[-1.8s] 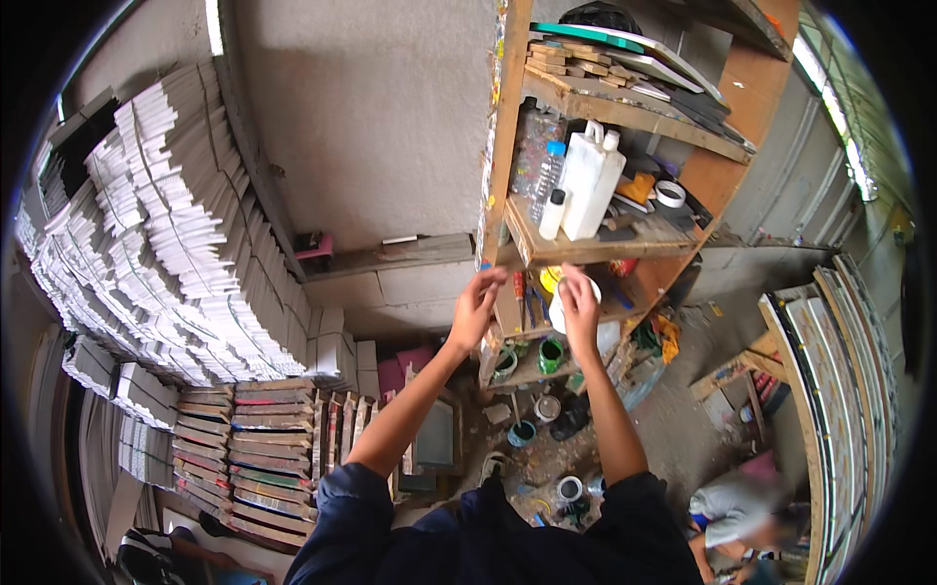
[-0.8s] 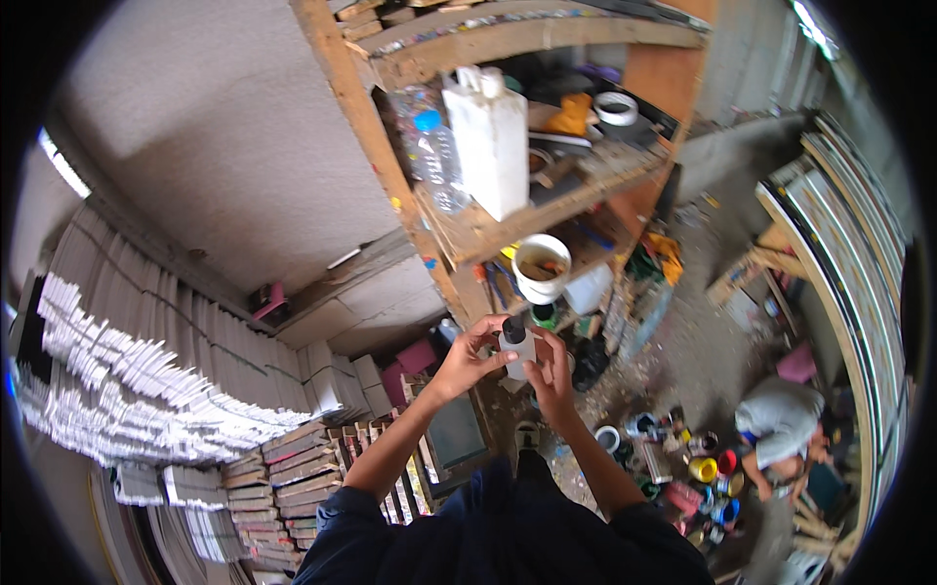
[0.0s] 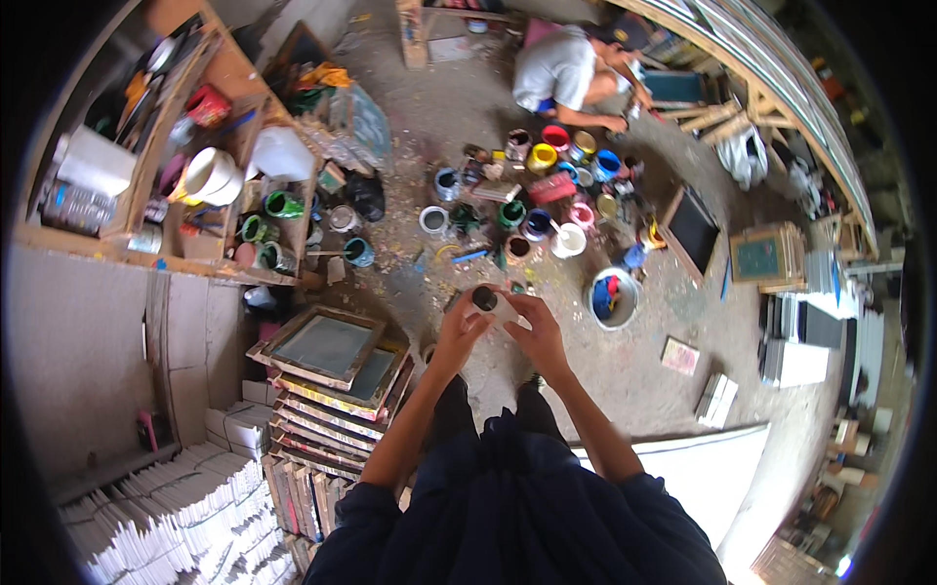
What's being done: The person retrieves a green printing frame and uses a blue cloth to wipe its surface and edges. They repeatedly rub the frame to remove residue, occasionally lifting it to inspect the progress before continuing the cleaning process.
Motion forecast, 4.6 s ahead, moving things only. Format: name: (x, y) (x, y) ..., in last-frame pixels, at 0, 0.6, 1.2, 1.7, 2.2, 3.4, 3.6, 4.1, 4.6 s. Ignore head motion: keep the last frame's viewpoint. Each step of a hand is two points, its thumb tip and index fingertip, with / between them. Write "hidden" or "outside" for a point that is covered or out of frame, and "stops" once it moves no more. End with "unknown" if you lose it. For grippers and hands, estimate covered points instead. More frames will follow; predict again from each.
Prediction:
small white bottle with black cap: (493, 306) (600, 317) (576, 301) (575, 296) (672, 308) (788, 328) (798, 319) (786, 313) (744, 313)
grey bucket of colored rags: (612, 298) (612, 298) (612, 298) (611, 298) (693, 363) (793, 360) (804, 345) (788, 312) (749, 306)
left hand: (492, 318)/(496, 292) (594, 320)/(585, 307) (573, 302)/(567, 296) (571, 299)/(566, 291) (663, 312)/(663, 299) (781, 328)/(777, 319) (790, 320)/(787, 312) (779, 318)/(777, 312) (738, 316)/(735, 310)
right hand: (506, 326)/(513, 300) (655, 365)/(657, 360) (593, 328)/(595, 318) (616, 312)/(616, 314) (718, 372)/(714, 384) (805, 363)/(802, 367) (821, 344)/(818, 350) (808, 310)/(805, 313) (759, 305)/(757, 306)

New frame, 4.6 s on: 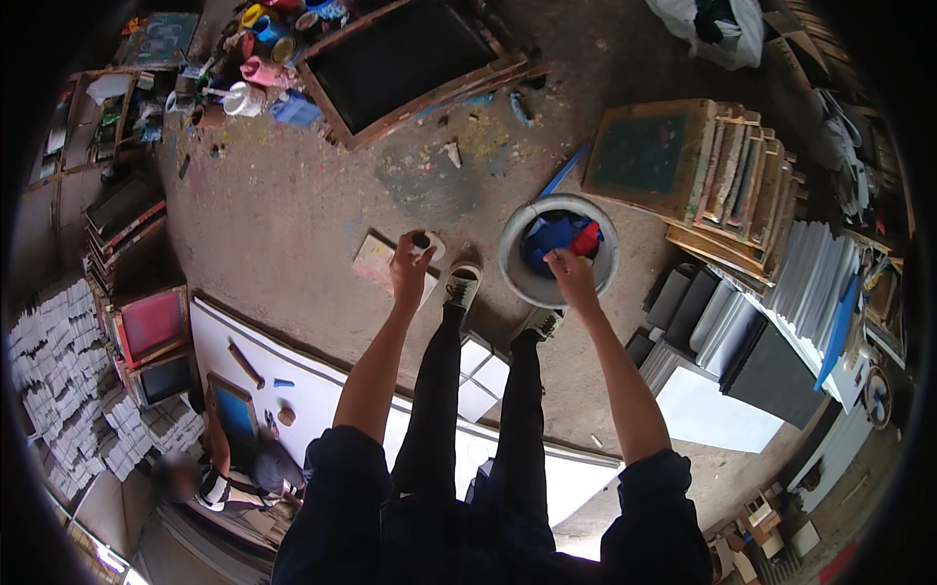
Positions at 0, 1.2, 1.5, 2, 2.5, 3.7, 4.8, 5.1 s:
small white bottle with black cap: (427, 244) (475, 272) (562, 261) (551, 241) stops
grey bucket of colored rags: (558, 252) (501, 199) stops
green wooden printing frame: (641, 155) (641, 155) (641, 155) (641, 155) (641, 155) (653, 155) (656, 286) (647, 356)
left hand: (437, 248)/(426, 230) (477, 280)/(473, 261) (552, 268)/(556, 252) (546, 245)/(552, 232) (554, 258)/(556, 229) (584, 176)/(592, 170) (587, 195)/(611, 170) (645, 282)/(677, 279)
right hand: (556, 257)/(554, 257) (563, 275)/(566, 258) (559, 276)/(566, 255) (552, 248)/(553, 234) (599, 262)/(600, 251) (659, 202)/(691, 223) (696, 375)/(717, 363) (681, 453)/(701, 440)

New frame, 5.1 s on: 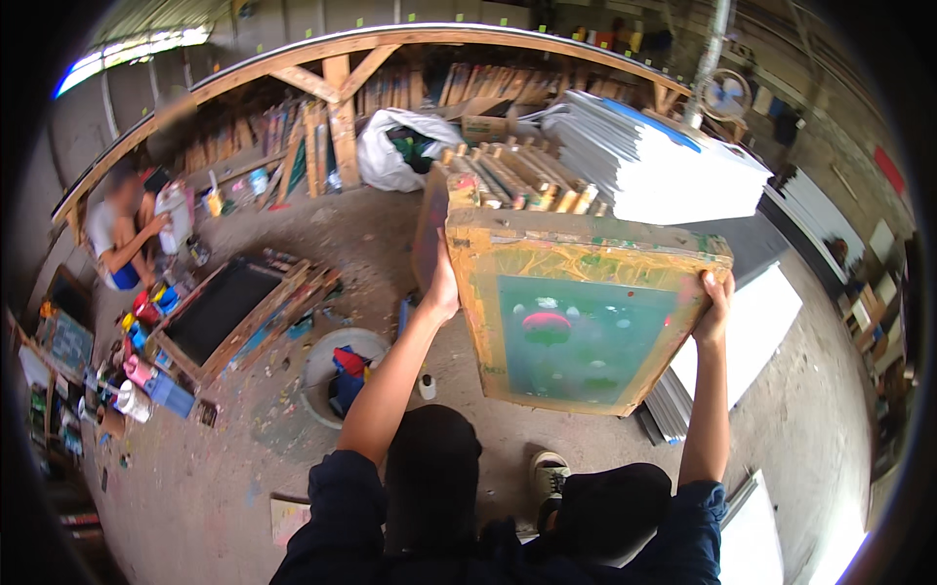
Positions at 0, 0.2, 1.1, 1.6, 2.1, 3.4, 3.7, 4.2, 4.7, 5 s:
green wooden printing frame: (574, 322) (594, 330) (568, 322) (560, 324) (559, 323) (512, 288) stops
left hand: (434, 229)/(477, 223) (485, 222)/(511, 221) (583, 283)/(591, 293) (574, 282)/(593, 298) (473, 275)/(462, 264) (452, 270)/(448, 272) (451, 270)/(447, 271) (432, 310)/(410, 296) (403, 364)/(405, 358) (384, 379)/(388, 375)
right hand: (707, 274)/(698, 252) (703, 271)/(691, 264) (611, 296)/(625, 275) (598, 301)/(622, 277) (661, 285)/(657, 271) (589, 256)/(582, 251) (587, 255)/(582, 251) (591, 333)/(587, 341) (576, 372)/(571, 376) (501, 364)/(505, 370)

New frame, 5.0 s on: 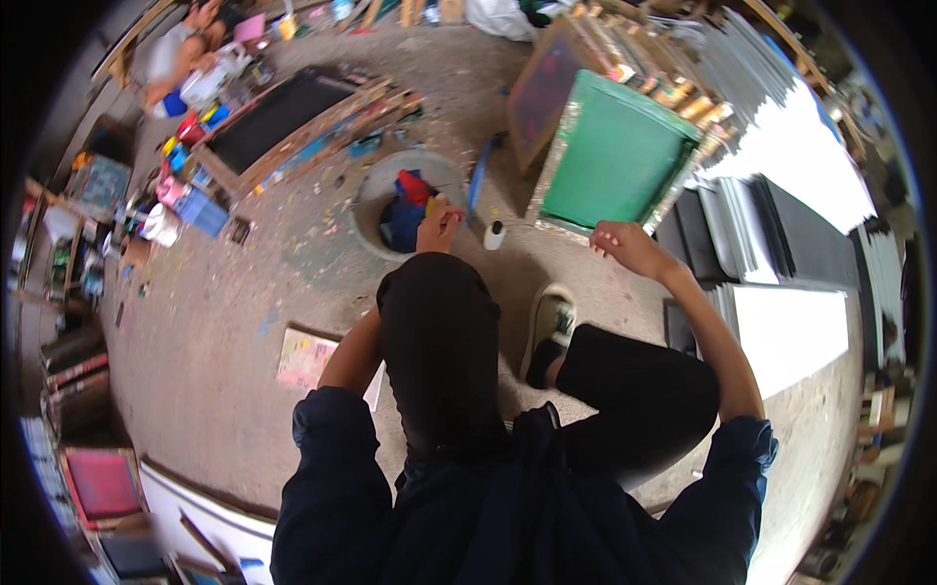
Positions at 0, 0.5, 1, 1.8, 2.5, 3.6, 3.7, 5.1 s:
green wooden printing frame: (618, 161) (618, 161) (618, 161) (618, 161) (618, 161) (618, 161) (618, 161) (612, 189)
light blue cloth: hidden hidden hidden hidden (409, 223) (649, 191) (658, 189) (697, 158)
left hand: (452, 216)/(457, 213) (349, 218)/(353, 208) (384, 249)/(378, 229) (401, 257)/(392, 232) (401, 223)/(400, 225) (637, 188)/(624, 182) (641, 186)/(627, 179) (576, 115)/(574, 112)
right hand: (596, 238)/(595, 246) (464, 187)/(453, 175) (461, 235)/(449, 218) (429, 232)/(417, 224) (432, 215)/(422, 193) (669, 190)/(661, 184) (674, 189)/(667, 184) (693, 183)/(689, 156)

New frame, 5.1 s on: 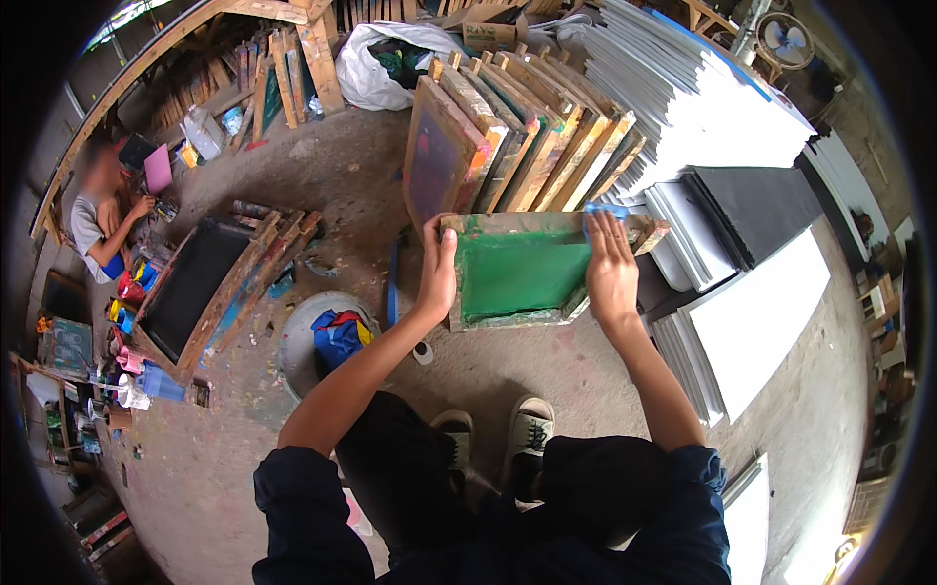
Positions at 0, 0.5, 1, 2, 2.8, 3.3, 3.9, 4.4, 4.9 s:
light blue cloth: (605, 212) (531, 206) (544, 191) (500, 214) hidden hidden (555, 208) (477, 202) (466, 232)
left hand: (448, 228)/(450, 215) (443, 224)/(447, 213) (448, 217)/(451, 207) (448, 205)/(452, 200) (446, 205)/(462, 200) (476, 213)/(471, 202) (467, 203)/(461, 193) (449, 204)/(453, 186) (439, 195)/(449, 182)
right hand: (607, 244)/(595, 214) (558, 248)/(538, 215) (543, 233)/(529, 199) (515, 232)/(502, 209) (606, 222)/(600, 195) (633, 206)/(631, 196) (568, 225)/(559, 210) (500, 225)/(486, 202) (487, 251)/(478, 242)

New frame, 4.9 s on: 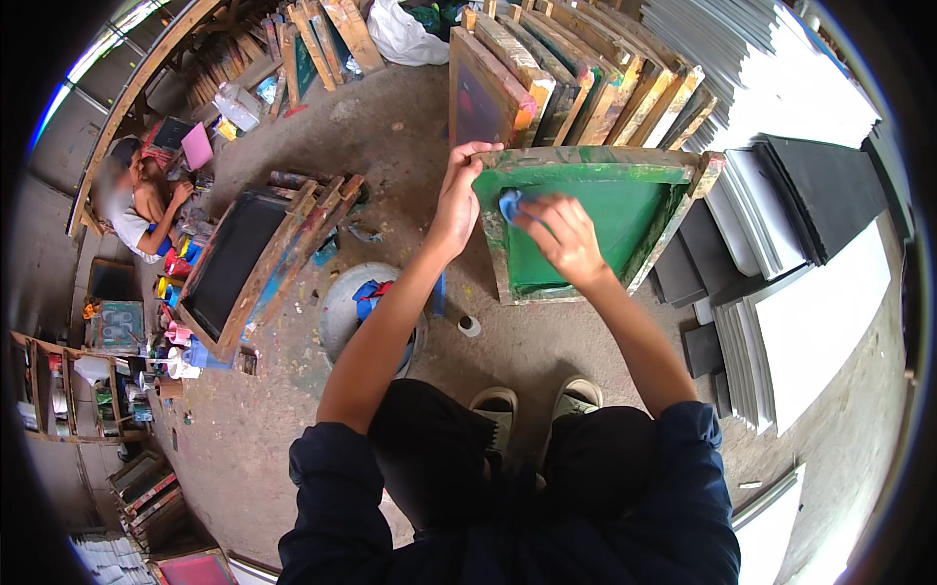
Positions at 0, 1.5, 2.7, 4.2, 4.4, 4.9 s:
green wooden printing frame: (583, 222) (577, 199) (561, 200) stops
light blue cloth: (511, 205) (575, 233) (518, 285) (572, 278) (532, 291) (565, 288)
left hand: (478, 163)/(489, 147) (490, 126)/(488, 127) (494, 195)/(473, 169) stops
right hand: (536, 227)/(525, 218) (590, 246)/(584, 236) (528, 300)/(521, 293) (584, 290)/(573, 279) (551, 299)/(534, 289) (582, 302)/(564, 284)

